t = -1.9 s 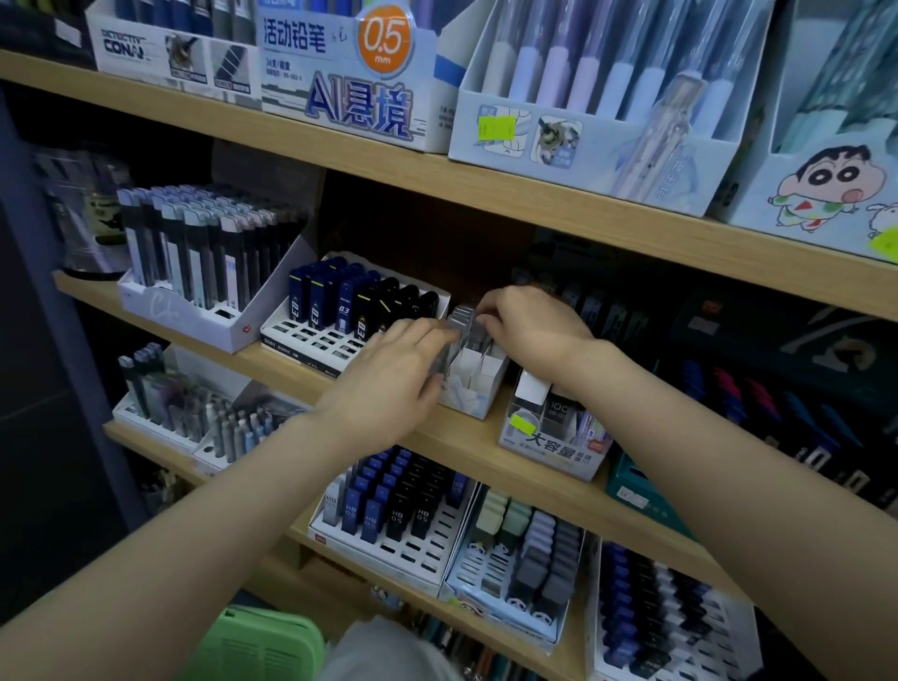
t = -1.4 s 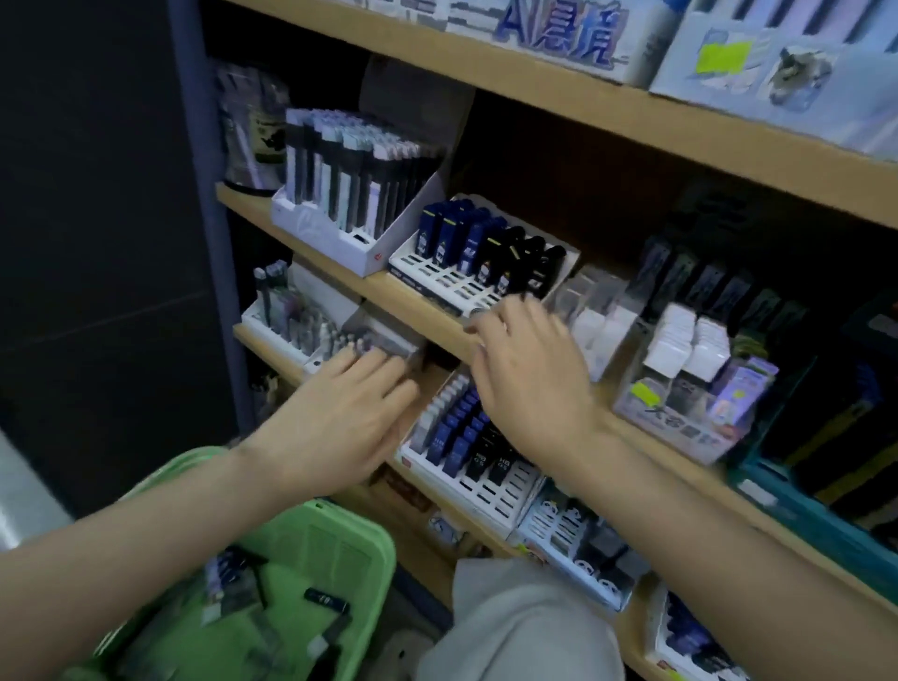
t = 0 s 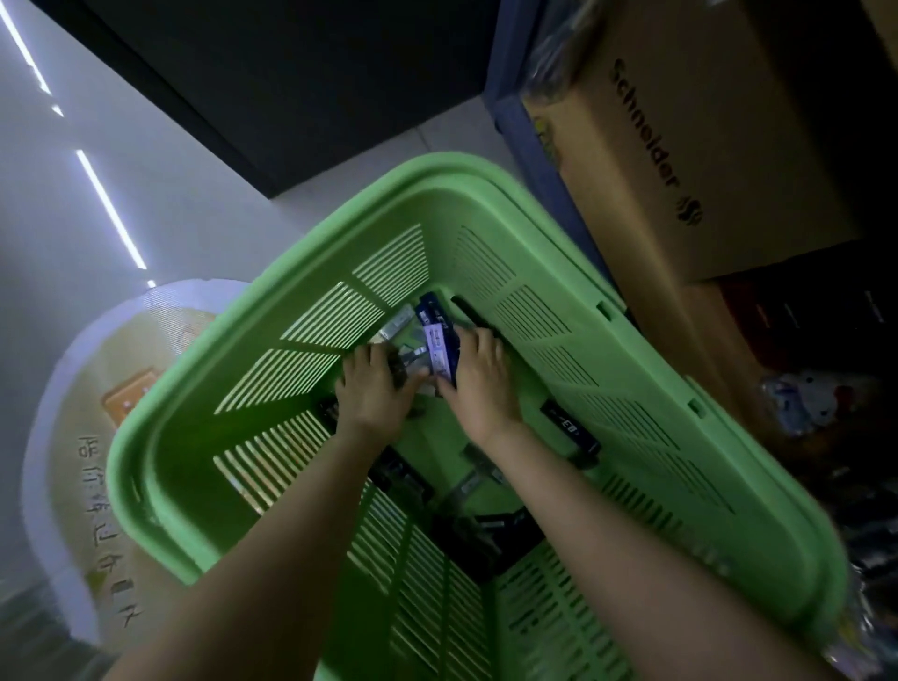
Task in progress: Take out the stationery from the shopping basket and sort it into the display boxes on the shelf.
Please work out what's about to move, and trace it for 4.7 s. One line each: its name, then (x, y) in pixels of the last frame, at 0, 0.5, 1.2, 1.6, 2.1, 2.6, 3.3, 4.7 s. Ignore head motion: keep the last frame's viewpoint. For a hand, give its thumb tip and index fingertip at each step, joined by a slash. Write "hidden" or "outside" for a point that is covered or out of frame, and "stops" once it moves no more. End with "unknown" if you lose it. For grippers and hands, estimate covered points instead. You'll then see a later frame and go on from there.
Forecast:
clear lead refill case: hidden hidden hidden hidden (464, 379) (461, 381) outside hidden
navy blue lead refill case: (435, 323) (452, 335) (409, 337) (393, 337) (393, 356) (410, 405) outside hidden
long lead tube with lavender cap: hidden (391, 337) (392, 327) (372, 326) (373, 344) (389, 388) (380, 542) hidden
shiny purple lead case with yellow label: (438, 351) (451, 361) hidden hidden hidden (420, 489) outside hidden
left hand: (423, 362)/(388, 343) (402, 338)/(415, 350) (422, 349)/(403, 331) (404, 345)/(384, 331) (404, 370)/(387, 354) (460, 401)/(444, 418) (640, 578)/(608, 599) unknown
right hand: (435, 369)/(459, 321) (460, 371)/(469, 356) (442, 397)/(453, 338) (434, 403)/(457, 360) (463, 398)/(481, 387) (445, 417)/(452, 395) outside/(593, 516) unknown

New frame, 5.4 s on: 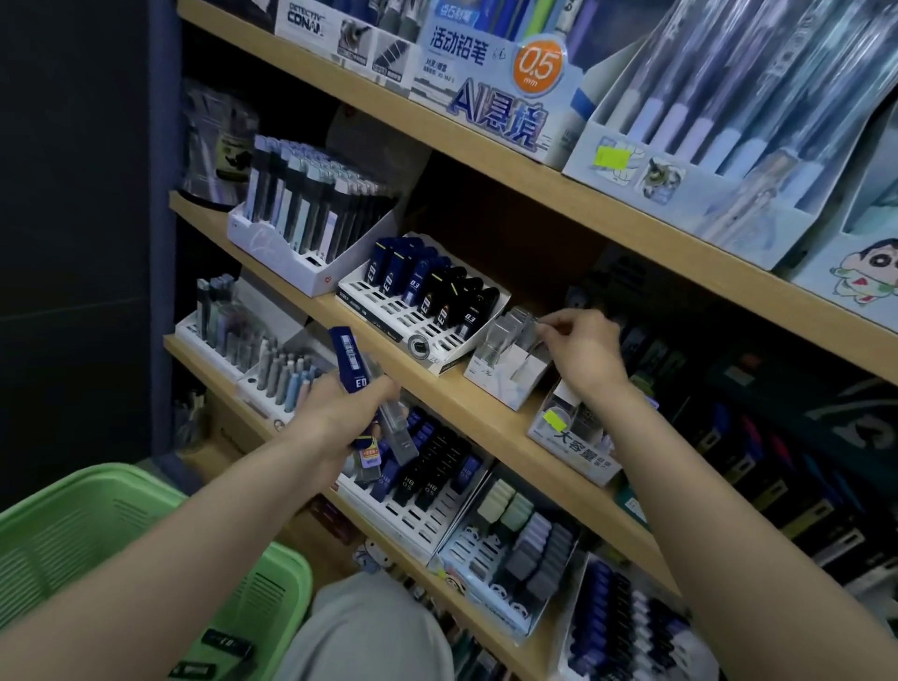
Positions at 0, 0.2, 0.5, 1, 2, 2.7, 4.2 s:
clear lead refill case: hidden hidden (392, 375) (418, 384) (534, 333) (519, 343) hidden
grey '100' lead case with white cap: (396, 433) (406, 431) (411, 436) (420, 452) (418, 465) (432, 447) (600, 413)
navy blue lead refill case: (351, 364) (360, 362) (365, 369) (382, 372) (414, 379) (404, 373) (472, 393)
shiny purple lead case with yellow label: (366, 454) (376, 452) (379, 460) (380, 469) (377, 478) (395, 468) (457, 492)
left hand: (399, 389)/(392, 390) (409, 388)/(401, 393) (422, 382)/(413, 388) (438, 389)/(433, 398) (453, 421)/(431, 413) (442, 400)/(439, 400) (522, 415)/(508, 427)
right hand: (545, 319)/(540, 319) (533, 323)/(528, 325) (539, 326)/(538, 310) (414, 418)/(419, 389) (543, 309)/(539, 306) (517, 329)/(518, 314) (600, 389)/(599, 374)

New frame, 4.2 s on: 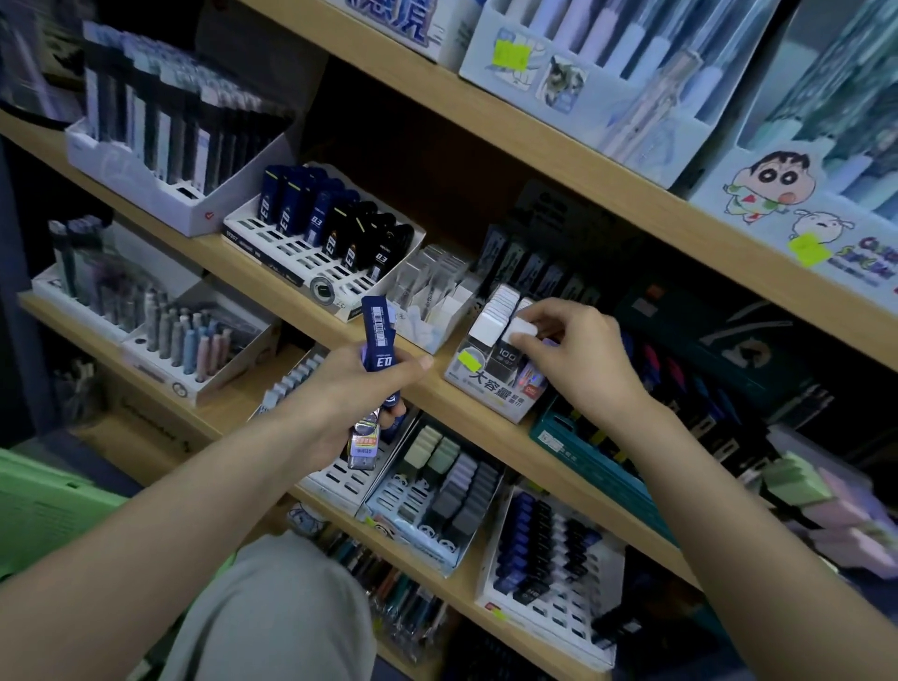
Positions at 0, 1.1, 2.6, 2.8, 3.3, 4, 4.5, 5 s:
navy blue lead refill case: (377, 337) (360, 352) (312, 213) (308, 214) stops
long lead tube with lavender cap: hidden (284, 334) (175, 314) (174, 318) (185, 329) (183, 331) (206, 324) (131, 250)
navy blue lead case with yellow stripe: hidden (275, 353) (162, 336) (161, 340) (175, 346) (171, 350) (146, 345) (26, 349)
shiny purple lead case with yellow label: (365, 441) (291, 435) (163, 415) (162, 419) (173, 427) (155, 429) (158, 412) (38, 389)
left hand: (432, 357)/(418, 370) (347, 338)/(337, 357) (204, 310)/(194, 337) (209, 316)/(196, 340) (212, 326)/(218, 344) (227, 335)/(210, 353) (200, 320)/(224, 336) (82, 283)/(107, 296)
right hand: (514, 327)/(513, 312) (395, 347)/(398, 354) (311, 190)/(318, 175) (304, 193)/(312, 181) (308, 183)/(316, 176) (204, 267)/(220, 263) (228, 272)/(232, 282) (174, 209)/(163, 202)

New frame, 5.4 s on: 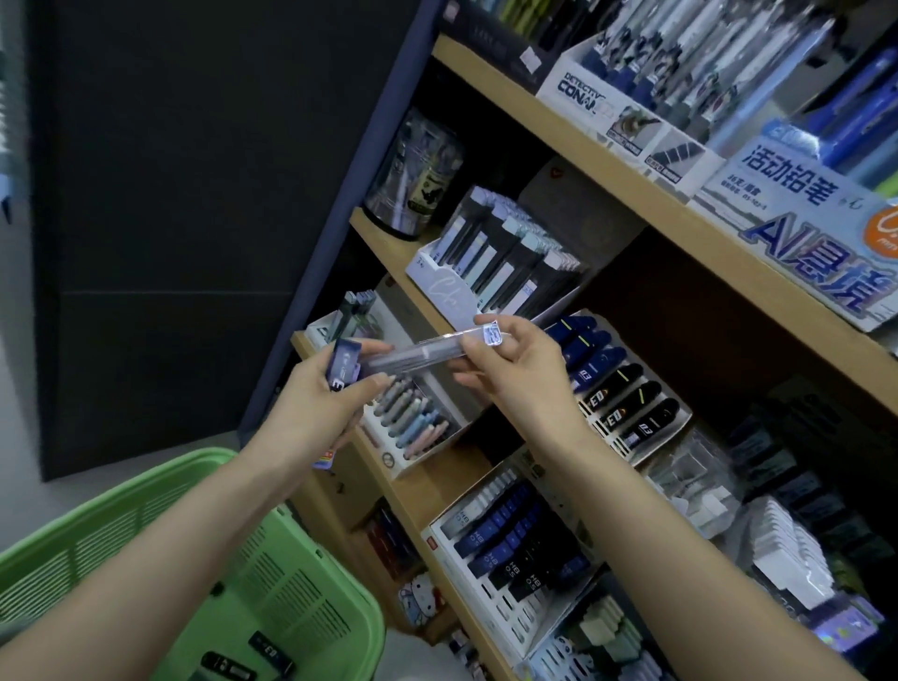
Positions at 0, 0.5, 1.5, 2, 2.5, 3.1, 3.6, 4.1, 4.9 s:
long lead tube with lavender cap: (428, 352) (449, 269) (479, 205) (485, 219) (476, 235) stops
navy blue lead case with yellow stripe: (341, 369) (340, 324) (423, 243) (413, 257) (401, 256) (414, 244) (447, 258) (496, 301) (612, 371)
shiny purple lead case with yellow label: (326, 455) (332, 402) hidden hidden hidden hidden (429, 260) (460, 276) (526, 341)
left hand: (381, 367)/(394, 344) (377, 311)/(378, 291) (455, 241)/(461, 241) (427, 258)/(437, 252) (405, 254)/(393, 257) (420, 244)/(411, 253) (459, 253)/(446, 260) (494, 270)/(492, 286) (536, 333)/(539, 342)
right hand: (466, 337)/(469, 319) (475, 229)/(478, 216) (488, 176)/(501, 182) (494, 179)/(502, 185) (478, 197)/(488, 199) (488, 202)/(491, 198) (464, 231)/(464, 226) (494, 333)/(501, 326) (625, 350)/(634, 342)

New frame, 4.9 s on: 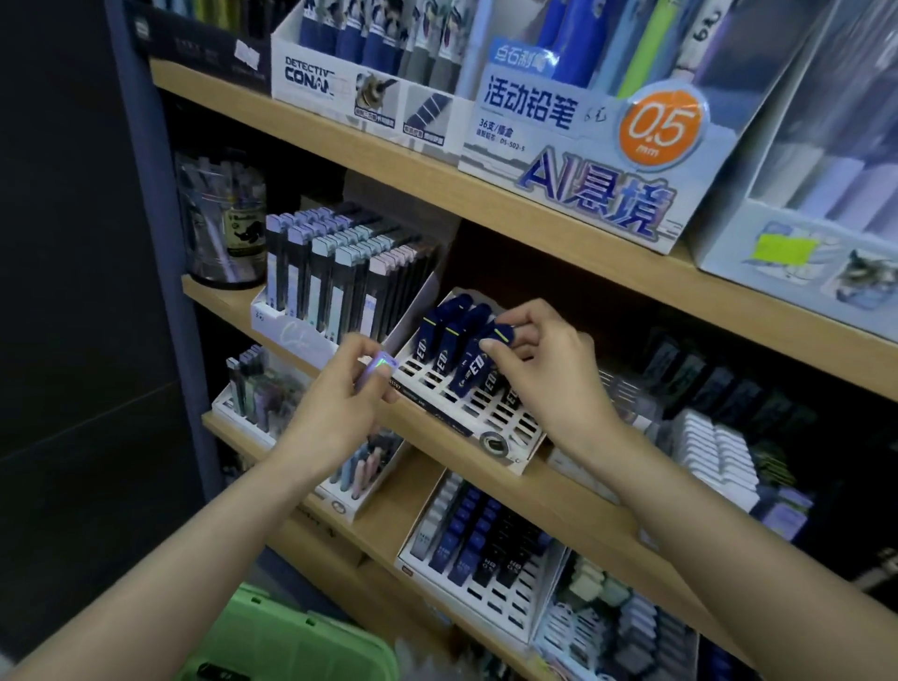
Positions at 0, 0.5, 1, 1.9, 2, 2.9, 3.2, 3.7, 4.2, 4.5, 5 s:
navy blue lead case with yellow stripe: (480, 361) (469, 364) stops
shiny purple lead case with yellow label: (377, 369) (384, 377) (398, 389) (430, 417) (440, 429) (789, 587) (847, 526) (777, 540) hidden hidden hidden
left hand: (386, 355)/(390, 365) (392, 361)/(394, 372) (401, 375)/(404, 378) (426, 428)/(430, 411) (441, 440)/(430, 408) (798, 551)/(820, 526) (764, 512)/(772, 469) (738, 517)/(757, 472) (725, 513)/(753, 468) (698, 513)/(713, 462) outside
right hand: (482, 335)/(492, 320) (456, 355)/(460, 335) (455, 347)/(456, 330) (432, 406)/(422, 388) (447, 430)/(439, 415) (767, 566)/(824, 522) (860, 504)/(857, 472) (787, 528)/(779, 475) (745, 509)/(759, 441) (753, 537)/(767, 506) (392, 649)/(394, 629)

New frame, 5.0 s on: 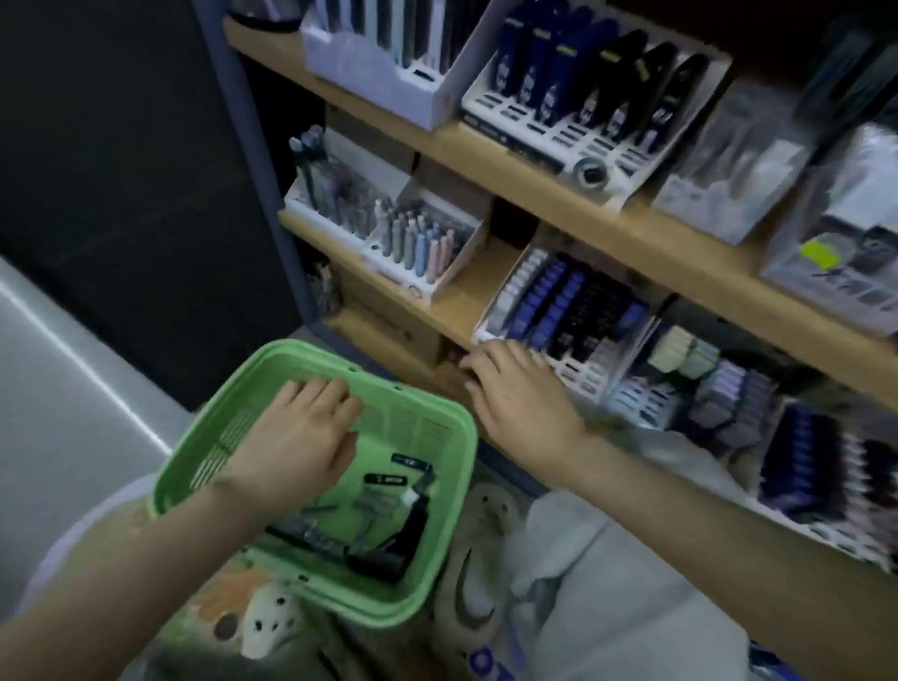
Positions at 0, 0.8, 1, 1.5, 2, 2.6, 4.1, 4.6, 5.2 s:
black lead refill case: (384, 479) (384, 479) (384, 479) (378, 489) (359, 484) (331, 476) (430, 289) (548, 38) (599, 83)
bunch of clear lead cases: hidden (311, 480) (311, 480) (324, 483) (317, 471) (307, 453) (357, 264) (401, 200) (421, 210)
left hand: (351, 436)/(338, 428) (312, 472)/(297, 456) (321, 483)/(307, 467) (324, 486)/(318, 480) (332, 464)/(326, 475) (317, 438)/(315, 447) (370, 262)/(380, 254) (408, 187)/(418, 188) (434, 196)/(443, 196)
right hand: (472, 386)/(473, 373) (378, 492)/(385, 462) (371, 508)/(377, 463) (371, 493)/(376, 477) (360, 465)/(359, 478) (308, 467)/(312, 450) (411, 265)/(401, 260) outside (609, 33)/(604, 5)

